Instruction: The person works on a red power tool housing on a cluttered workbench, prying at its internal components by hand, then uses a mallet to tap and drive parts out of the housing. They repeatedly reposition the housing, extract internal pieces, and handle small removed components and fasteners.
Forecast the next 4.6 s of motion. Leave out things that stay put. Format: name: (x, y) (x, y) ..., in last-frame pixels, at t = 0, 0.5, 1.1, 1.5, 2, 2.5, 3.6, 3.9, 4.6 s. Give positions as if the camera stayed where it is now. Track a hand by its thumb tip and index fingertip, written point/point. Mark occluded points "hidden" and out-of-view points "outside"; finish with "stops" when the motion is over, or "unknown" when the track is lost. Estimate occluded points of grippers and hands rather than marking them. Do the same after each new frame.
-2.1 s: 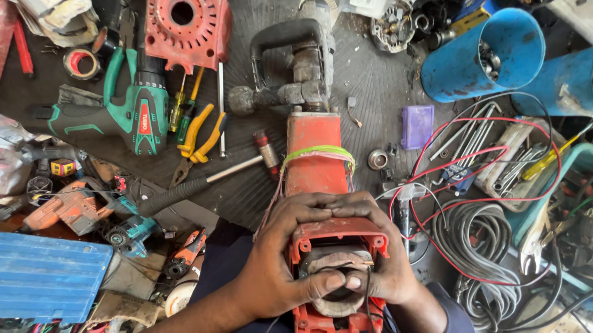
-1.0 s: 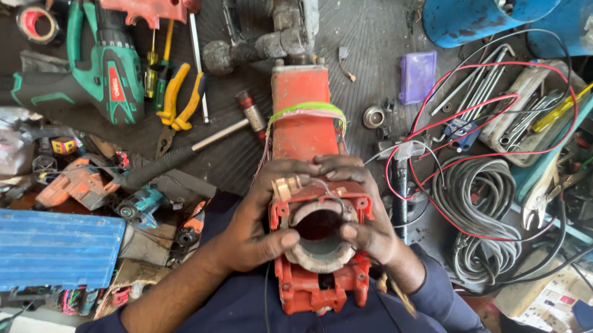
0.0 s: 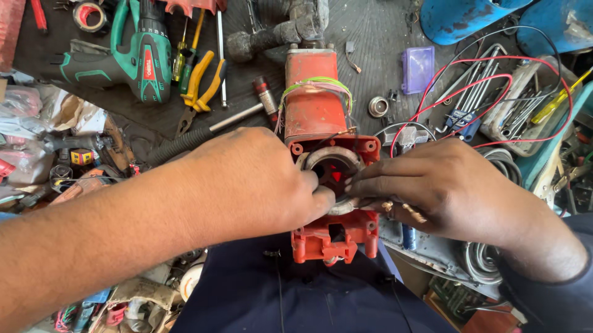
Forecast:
motor stator with wires: (334, 180) (329, 185) (330, 193) (333, 199) (334, 204) (335, 201) (337, 191) stops
red-faced mallet: (222, 125) (222, 125) (222, 125) (222, 125) (222, 125) (222, 125) (224, 121) (178, 122) (137, 203)
left hand: (286, 200)/(302, 191) (288, 218)/(289, 204) (285, 226)/(295, 201) (284, 234)/(286, 218) (292, 187)/(284, 134) (300, 180)/(315, 148) (216, 139)/(205, 118) (183, 152)/(183, 149) (110, 233)/(110, 219)
right hand: (381, 216)/(356, 190) (383, 215)/(345, 194) (387, 221)/(349, 201) (397, 226)/(361, 208) (396, 187)/(368, 130) (371, 188)/(342, 146) (440, 251)/(438, 227) (241, 296)/(244, 270) (149, 207)/(170, 191)

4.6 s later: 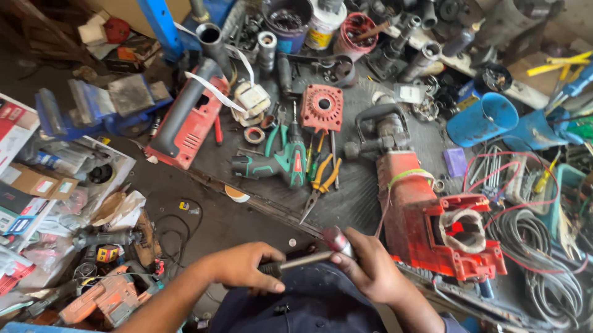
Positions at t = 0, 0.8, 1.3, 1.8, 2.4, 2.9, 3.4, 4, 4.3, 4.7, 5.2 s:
red-faced mallet: (301, 261) (289, 236) (174, 217) (156, 206) (192, 219) (267, 200) (433, 220) (460, 171) (482, 226) (477, 236) (496, 225)
steel punch rod: hidden hidden hidden hidden (294, 7) (580, 194) (532, 209) (487, 223) hidden hidden hidden
left hand: (280, 289)/(268, 280) (258, 236)/(251, 230) (164, 221)/(154, 214) (151, 208)/(151, 200) (174, 210)/(175, 202) (286, 208)/(286, 196) (426, 239)/(430, 210) (447, 205)/(437, 181) (464, 250)/(461, 223) (454, 257)/(457, 231) (469, 251)/(474, 224)
right hand: (330, 257)/(338, 245) (324, 271)/(298, 230) (277, 40)/(281, 53) (248, 29)/(237, 29) (291, 15)/(289, 18) (573, 204)/(562, 196) (500, 230)/(495, 222) (486, 231)/(488, 220) (485, 236)/(491, 221) (483, 244)/(485, 229) (484, 226)/(493, 210)

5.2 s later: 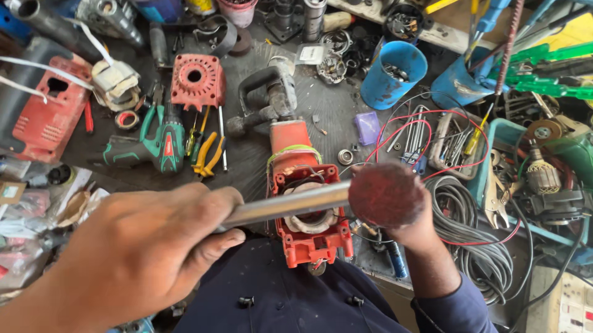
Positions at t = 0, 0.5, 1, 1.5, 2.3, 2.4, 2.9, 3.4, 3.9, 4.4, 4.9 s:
red-faced mallet: (273, 207) (233, 206) (209, 218) (229, 241) (250, 219) (258, 221) (261, 258) (263, 210) (191, 232) (197, 273) (197, 273)
steel punch rod: hidden (339, 220) (296, 209) (288, 212) (318, 213) (321, 213) (338, 213) (322, 214) (304, 215) (286, 217) (280, 217)
left hand: (231, 243)/(222, 210) (193, 252)/(185, 210) (170, 264)/(162, 230) (191, 274)/(190, 230) (211, 251)/(205, 215) (217, 252)/(214, 214) (234, 262)/(239, 227) (220, 243)/(214, 209) (168, 267)/(162, 229) (169, 293)/(162, 253) (175, 289)/(172, 255)
right hand: (365, 203)/(369, 183) (326, 215)/(321, 197) (305, 211)/(290, 199) (300, 218)/(283, 211) (350, 212)/(349, 204) (349, 213)/(343, 203) (348, 222)/(338, 207) (346, 217)/(344, 198) (301, 218)/(285, 198) (300, 223)/(284, 211) (291, 229)/(276, 209)

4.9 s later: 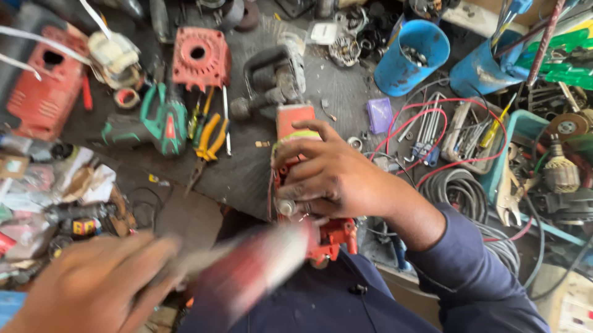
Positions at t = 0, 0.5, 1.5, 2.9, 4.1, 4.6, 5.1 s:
red-faced mallet: (199, 262) (204, 216) (250, 244) (208, 197) (185, 205) (235, 199) (234, 256)
steel punch rod: (286, 208) (364, 197) (346, 199) (290, 197) (375, 194) hidden hidden
left hand: (176, 278)/(173, 244) (180, 247)/(173, 210) (247, 258)/(245, 215) (180, 248)/(172, 213) (160, 233)/(155, 203) (195, 226)/(199, 189) (229, 256)/(229, 215)
right hand: (298, 221)/(283, 200) (366, 201)/(359, 192) (351, 211)/(342, 193) (302, 209)/(293, 193) (358, 202)/(356, 195) (350, 206)/(348, 195) (346, 212)/(344, 191)

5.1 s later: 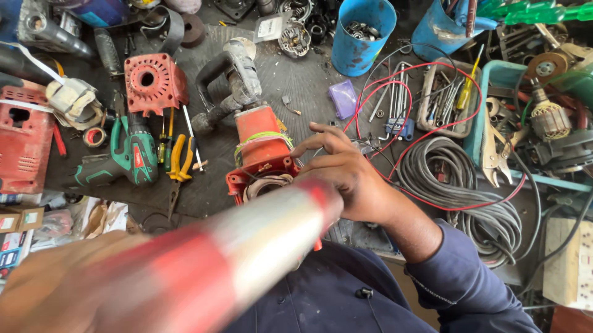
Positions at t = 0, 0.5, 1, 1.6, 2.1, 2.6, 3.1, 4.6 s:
red-faced mallet: (176, 277) (220, 222) (251, 230) (197, 130) (373, 131) outside (453, 319) (336, 287)
steel punch rod: hidden hidden (284, 198) (335, 206) (281, 166) (305, 175) (329, 199) (314, 193)
left hand: (172, 278)/(162, 239) (185, 261)/(176, 227) (217, 265)/(211, 228) (214, 270)/(178, 196) (287, 225)/(274, 172) (297, 200)/(312, 181) (300, 211)/(326, 194) (298, 210)/(316, 204)
right hand: (306, 207)/(297, 187) (307, 202)/(299, 185) (306, 201)/(294, 190) (330, 236)/(330, 206) (301, 209)/(333, 148) (540, 324)/(522, 317) outside outside

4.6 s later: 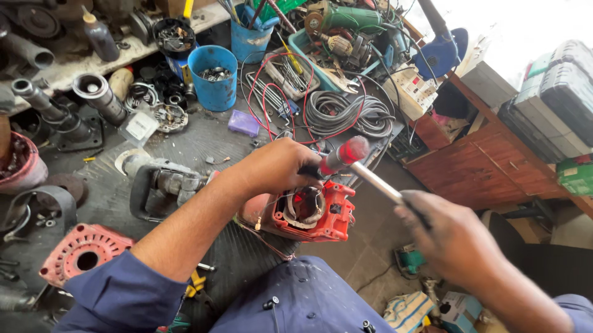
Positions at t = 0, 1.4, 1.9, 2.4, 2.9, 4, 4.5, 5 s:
red-faced mallet: (380, 185) (405, 212) (367, 181) (336, 171) (350, 190) (364, 185) (491, 110) (385, 162)
steel punch rod: (310, 171) (299, 256) (293, 214) (283, 207) (282, 219) (290, 217) (340, 228) (305, 167)
left hand: (315, 188)/(318, 175) (300, 253)/(299, 238) (302, 218)/(291, 212) (297, 212)/(287, 202) (294, 217)/(293, 200) (295, 222)/(295, 209) (341, 233)/(337, 219) (308, 183)/(309, 168)
right hand: (400, 213)/(404, 197) (413, 238)/(404, 234) (390, 202)/(394, 200) (370, 178)/(373, 168) (383, 198)/(386, 184) (385, 203)/(386, 191) (484, 152)/(459, 163) (404, 185)/(407, 179)

